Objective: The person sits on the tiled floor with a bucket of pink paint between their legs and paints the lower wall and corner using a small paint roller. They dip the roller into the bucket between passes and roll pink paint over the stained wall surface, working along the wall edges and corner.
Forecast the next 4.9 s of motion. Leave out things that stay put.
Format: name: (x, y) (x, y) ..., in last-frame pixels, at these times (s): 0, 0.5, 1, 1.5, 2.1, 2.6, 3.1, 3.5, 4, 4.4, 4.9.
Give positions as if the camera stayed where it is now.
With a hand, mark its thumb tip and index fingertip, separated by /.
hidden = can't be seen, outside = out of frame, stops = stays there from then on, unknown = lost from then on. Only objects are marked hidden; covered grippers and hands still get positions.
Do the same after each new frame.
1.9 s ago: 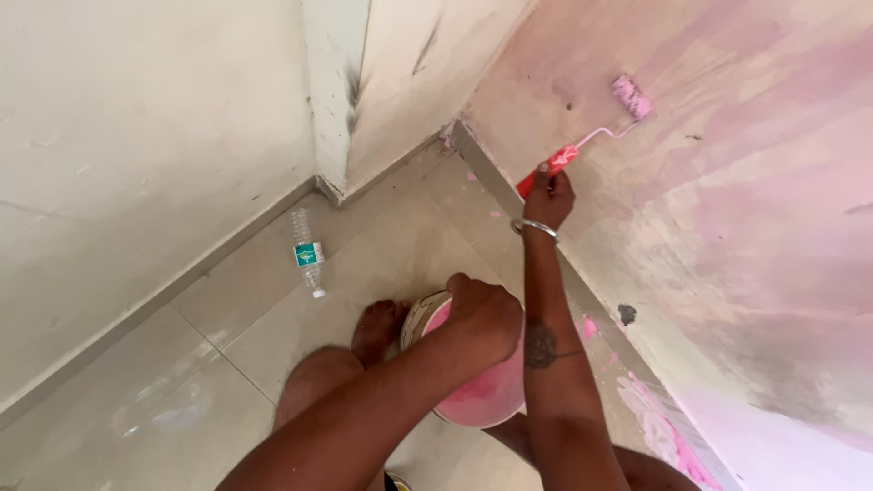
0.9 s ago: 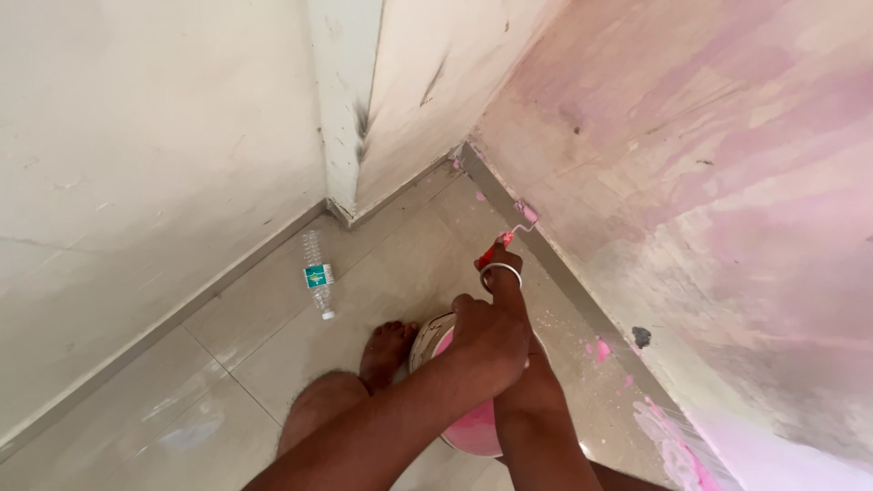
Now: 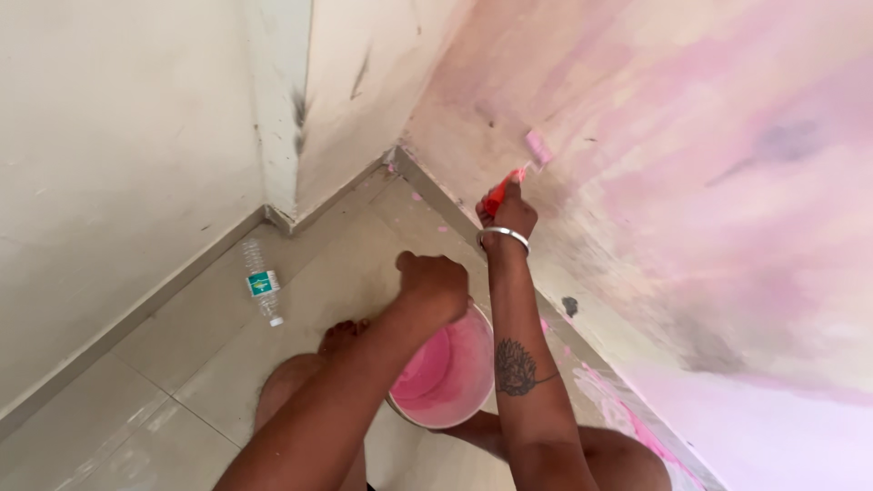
small paint roller with red handle: (520, 175) (591, 75) (563, 101) (503, 138) (553, 74) (521, 87) (597, 34) (579, 187) (574, 208) (537, 167) (578, 213)
white bucket of pink paint: (439, 366) (410, 335) (404, 323) (395, 322) (408, 324) (411, 320) (415, 313) (415, 313) (423, 322) stops
left hand: (453, 293)/(439, 288) (430, 269)/(411, 263) (423, 261)/(404, 255) (421, 263)/(402, 258) (417, 268)/(414, 260) (426, 273)/(423, 264) (438, 263)/(423, 255) (433, 266)/(412, 253) (442, 289)/(424, 272) (427, 285)/(404, 270) (433, 293)/(413, 275)
right hand: (517, 171)/(499, 185) (560, 92)/(541, 116) (532, 116)/(534, 137) (477, 144)/(474, 161) (524, 86)/(533, 98) (499, 108)/(501, 118) (579, 71)/(593, 68) (565, 213)/(573, 216) (563, 230)/(574, 233) (536, 195)/(551, 179) (583, 238)/(596, 224)

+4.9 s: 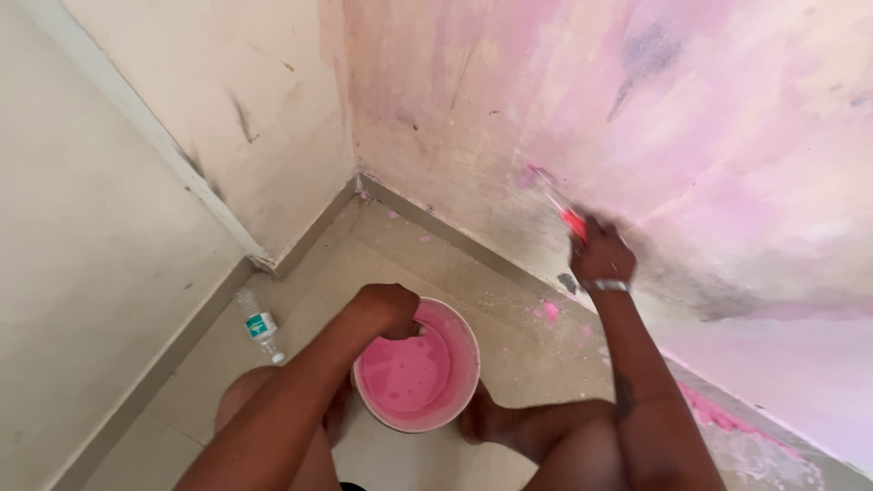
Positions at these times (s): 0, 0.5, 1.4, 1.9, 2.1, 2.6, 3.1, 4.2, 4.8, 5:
small paint roller with red handle: (565, 213) (526, 196) (523, 188) (523, 206) (580, 239) (505, 207) (538, 221) (498, 217) (627, 289) (634, 295)
right hand: (575, 239)/(588, 220) (535, 220)/(548, 207) (529, 216)/(544, 203) (533, 225)/(545, 216) (590, 260)/(603, 251) (515, 226)/(528, 216) (549, 242)/(563, 231) (508, 234)/(521, 225) (634, 309)/(653, 304) (640, 314)/(659, 312)

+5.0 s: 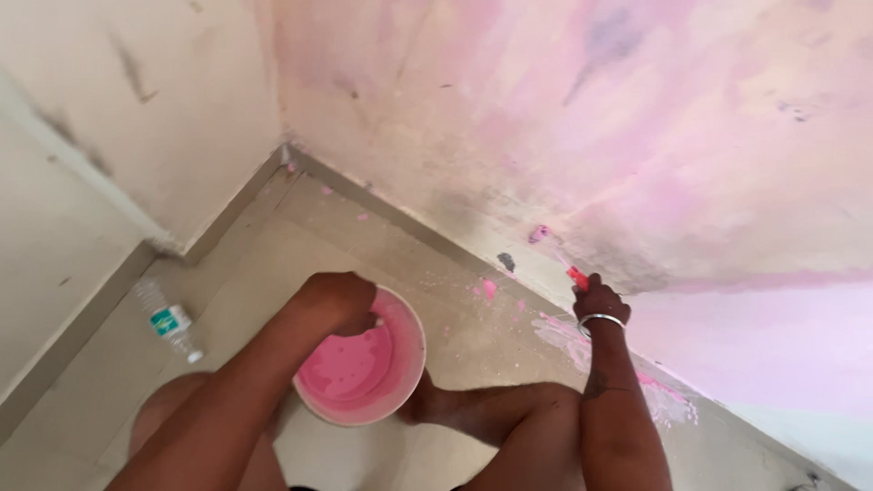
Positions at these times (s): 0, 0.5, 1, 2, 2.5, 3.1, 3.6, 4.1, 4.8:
small paint roller with red handle: (570, 270) (520, 244) (492, 225) (515, 234) (511, 232) (575, 282) (514, 229) (512, 229) (546, 243)
white bucket of pink paint: (359, 355) (367, 352) (368, 351) (365, 356) (365, 356) (364, 358) (361, 354) (383, 330) (363, 334)
left hand: (372, 326)/(359, 313) (385, 323)/(368, 311) (391, 326)/(378, 313) (369, 323)/(346, 311) (370, 307)/(351, 294) (373, 312)/(355, 297) (366, 307)/(346, 294) (384, 301)/(378, 282) (392, 289)/(379, 274)
right hand: (576, 289)/(591, 285) (527, 264)/(542, 258) (502, 244)/(518, 233) (521, 254)/(537, 251) (519, 250)/(535, 242) (576, 298)/(586, 303) (517, 242)/(530, 243) (517, 246)/(530, 248) (541, 258)/(555, 264)

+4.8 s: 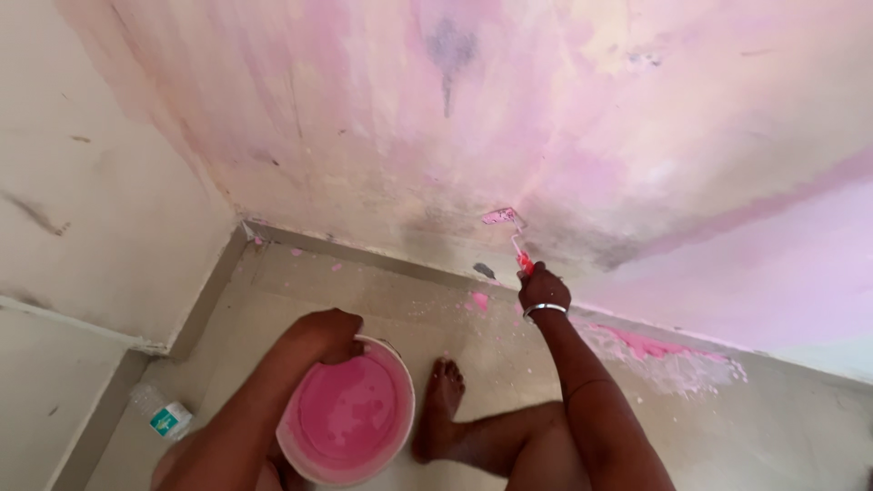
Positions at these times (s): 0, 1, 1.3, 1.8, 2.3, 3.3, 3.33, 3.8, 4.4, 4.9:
small paint roller with red handle: (521, 255) (467, 273) (469, 266) (466, 258) (451, 246) (455, 363) (449, 375) (386, 436) (409, 413) (417, 407)
white bucket of pink paint: (345, 409) (345, 394) (342, 401) (344, 403) (344, 407) (348, 415) (349, 414) (362, 427) (398, 434) (402, 437)
left hand: (363, 354)/(349, 341) (361, 356)/(349, 340) (361, 360)/(349, 344) (364, 363)/(353, 345) (360, 366)/(347, 350) (302, 384)/(298, 366) (302, 384)/(299, 367) (315, 394)/(313, 390) (364, 393)/(349, 389) (367, 390)/(353, 388)
right hand: (520, 272)/(537, 274) (449, 273)/(463, 285) (454, 273)/(464, 282) (452, 270)/(461, 278) (434, 261)/(447, 270) (449, 394)/(455, 374) (447, 406)/(452, 386) (407, 459)/(409, 438) (411, 425)/(411, 419) (414, 431)/(415, 424)

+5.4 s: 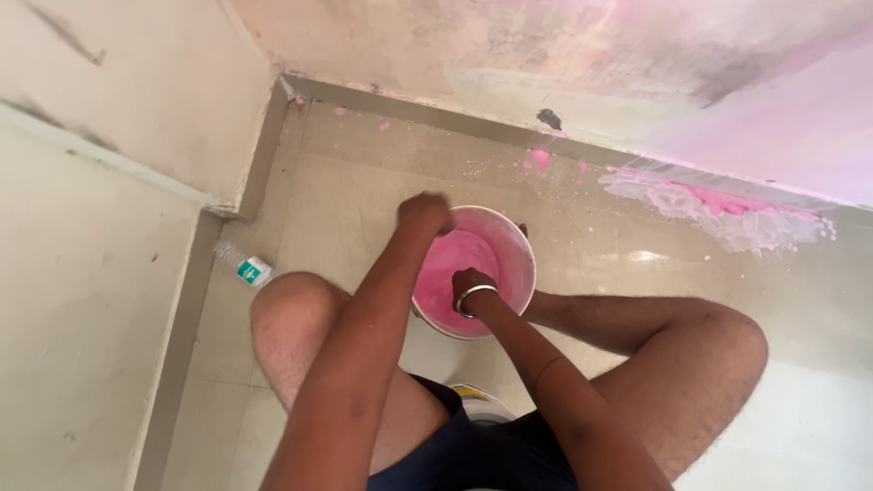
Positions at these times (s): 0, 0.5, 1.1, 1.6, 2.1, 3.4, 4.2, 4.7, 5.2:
small paint roller with red handle: (486, 250) (491, 255) (535, 286) (536, 292) (536, 283) (542, 282) (540, 279) (533, 276) (537, 270)
left hand: (444, 221)/(441, 215) (411, 239)/(400, 212) (428, 225)/(408, 210) (423, 233)/(406, 212) (431, 230)/(412, 213) unknown
right hand: (458, 297)/(459, 290) (517, 266)/(503, 254) (562, 300)/(547, 285) (556, 303)/(542, 287) (565, 298)/(551, 283) (574, 299)/(557, 282) (573, 298)/(556, 281) (557, 288)/(541, 271) (563, 286)/(549, 266)

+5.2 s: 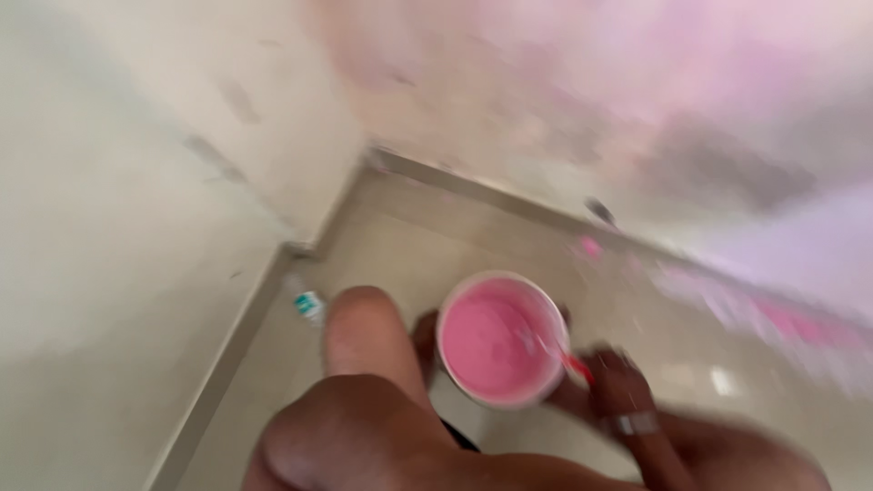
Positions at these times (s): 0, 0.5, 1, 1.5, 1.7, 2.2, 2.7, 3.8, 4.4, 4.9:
small paint roller with red handle: (565, 359) (563, 366) (566, 364) (547, 363) (533, 345) (503, 344) (540, 339) (551, 385) stops
left hand: outside outside/(530, 477) (493, 309)/(486, 258) (508, 194)/(508, 194) (484, 181)/(483, 187) (459, 160)/(457, 166) (481, 159)/(483, 161) (484, 255)/(486, 254) (464, 289)/(474, 289) (449, 309)/(461, 300)
right hand: (592, 381)/(577, 357) (594, 387)/(577, 366) (591, 382)/(579, 365) (557, 395)/(558, 365) (554, 371)/(546, 349) (515, 367)/(511, 355) (571, 378)/(550, 344) (586, 422)/(572, 388) (588, 433)/(573, 394) (589, 432)/(567, 394)

